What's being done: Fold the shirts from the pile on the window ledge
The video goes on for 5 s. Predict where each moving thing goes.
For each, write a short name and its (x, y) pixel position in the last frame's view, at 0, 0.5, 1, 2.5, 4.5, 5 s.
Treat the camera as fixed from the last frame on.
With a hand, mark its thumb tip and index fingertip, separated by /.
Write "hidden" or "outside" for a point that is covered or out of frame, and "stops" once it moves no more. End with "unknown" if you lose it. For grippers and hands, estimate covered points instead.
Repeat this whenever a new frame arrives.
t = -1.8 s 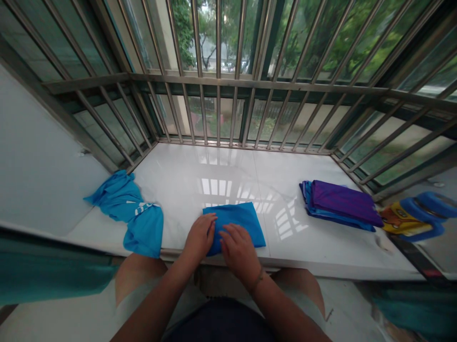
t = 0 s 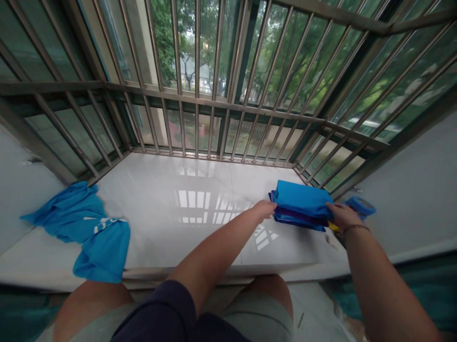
turquoise T-shirt with white print: (87, 225) (87, 225) (133, 244) (212, 179) (164, 305) outside
left hand: (285, 204)/(281, 208) (170, 240)/(167, 233) (183, 266)/(188, 270) unknown

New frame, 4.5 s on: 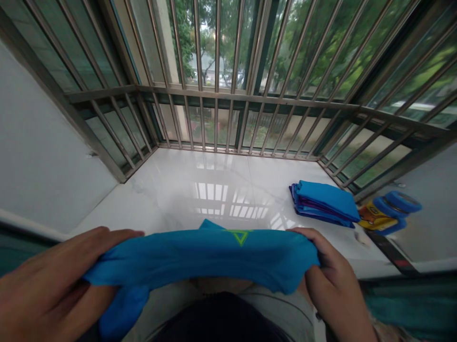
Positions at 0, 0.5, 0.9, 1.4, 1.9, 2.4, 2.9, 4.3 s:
turquoise T-shirt with white print: (211, 256) (225, 296) (212, 280) (232, 217) (231, 215) (221, 220) stops
right hand: (306, 258)/(289, 236) (322, 281)/(309, 268) (353, 246)/(342, 239) (257, 168)/(259, 163) (243, 235)/(243, 229) (267, 212)/(267, 207) (278, 197)/(279, 202) (267, 216)/(265, 219)

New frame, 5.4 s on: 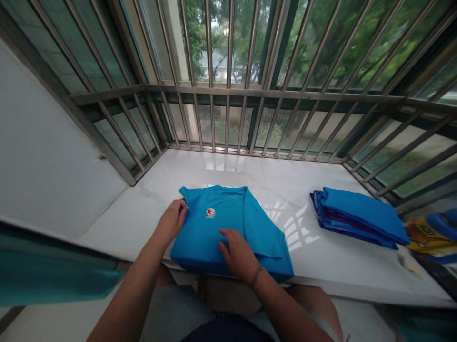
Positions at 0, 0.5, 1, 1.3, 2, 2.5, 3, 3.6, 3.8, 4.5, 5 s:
turquoise T-shirt with white print: (225, 231) (231, 237) (230, 236) (227, 236) (229, 233) (232, 232) (231, 233) (234, 231) (234, 230) (233, 234) (232, 237)
left hand: (187, 208)/(188, 208) (185, 240)/(195, 225) (187, 227)/(196, 223) (184, 228)/(192, 225) (189, 225)/(188, 227) (188, 224)/(188, 226) (220, 197)/(222, 190) (220, 188)/(218, 188) (220, 184)/(219, 184) (206, 226)/(210, 225) unknown
right hand: (221, 243)/(219, 230) (213, 235)/(218, 234) (220, 221)/(224, 224) (222, 197)/(227, 196) (215, 251)/(205, 240) (223, 257)/(219, 254) (236, 236)/(231, 231) (248, 188)/(249, 189) (250, 185)/(250, 186) (261, 236)/(257, 235) (253, 233)/(252, 229)

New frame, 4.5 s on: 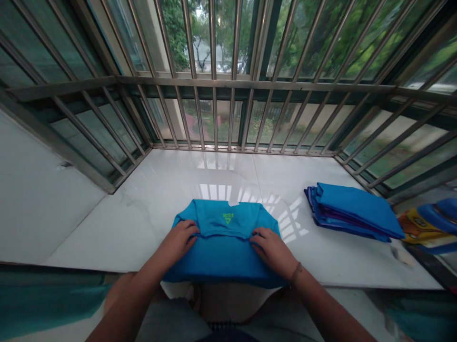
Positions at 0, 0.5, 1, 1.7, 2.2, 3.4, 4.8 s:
turquoise T-shirt with white print: (226, 240) (224, 244) (225, 243) (230, 225) (230, 229) (230, 240) (232, 229)
right hand: (255, 240)/(251, 239) (247, 237)/(246, 233) (251, 219)/(250, 215) (263, 183)/(261, 182) (253, 239)/(249, 224) (293, 272)/(282, 268) (287, 232)/(289, 239)

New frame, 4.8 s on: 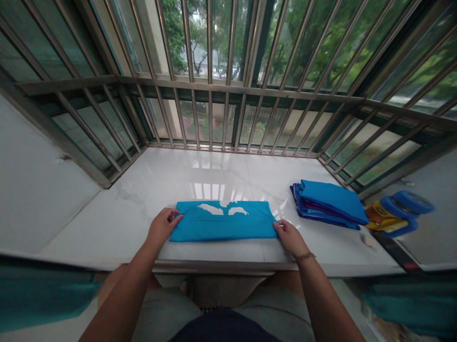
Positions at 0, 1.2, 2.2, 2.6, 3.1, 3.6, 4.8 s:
turquoise T-shirt with white print: (224, 220) (227, 218) (212, 222) (228, 224) (310, 176) hidden (341, 210)
left hand: (181, 215)/(178, 214) (192, 215)/(195, 215) (191, 219)/(187, 222) (201, 224)/(199, 226) (200, 225)/(199, 229) (201, 226)/(200, 229) (206, 229)/(203, 236)
right hand: (274, 222)/(275, 229) (256, 191)/(259, 189) (225, 223)/(231, 215) (242, 216)/(239, 214) (325, 172)/(322, 173) unknown

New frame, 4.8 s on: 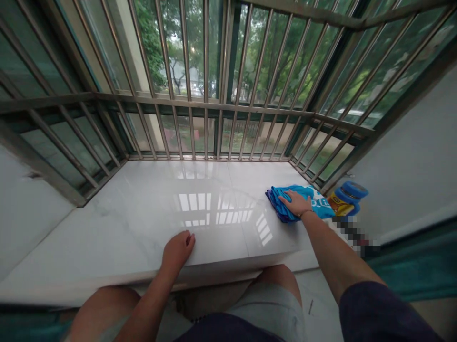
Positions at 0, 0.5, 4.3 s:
left hand: (191, 236)/(189, 244) (194, 238)/(191, 247) (226, 303)/(223, 300)

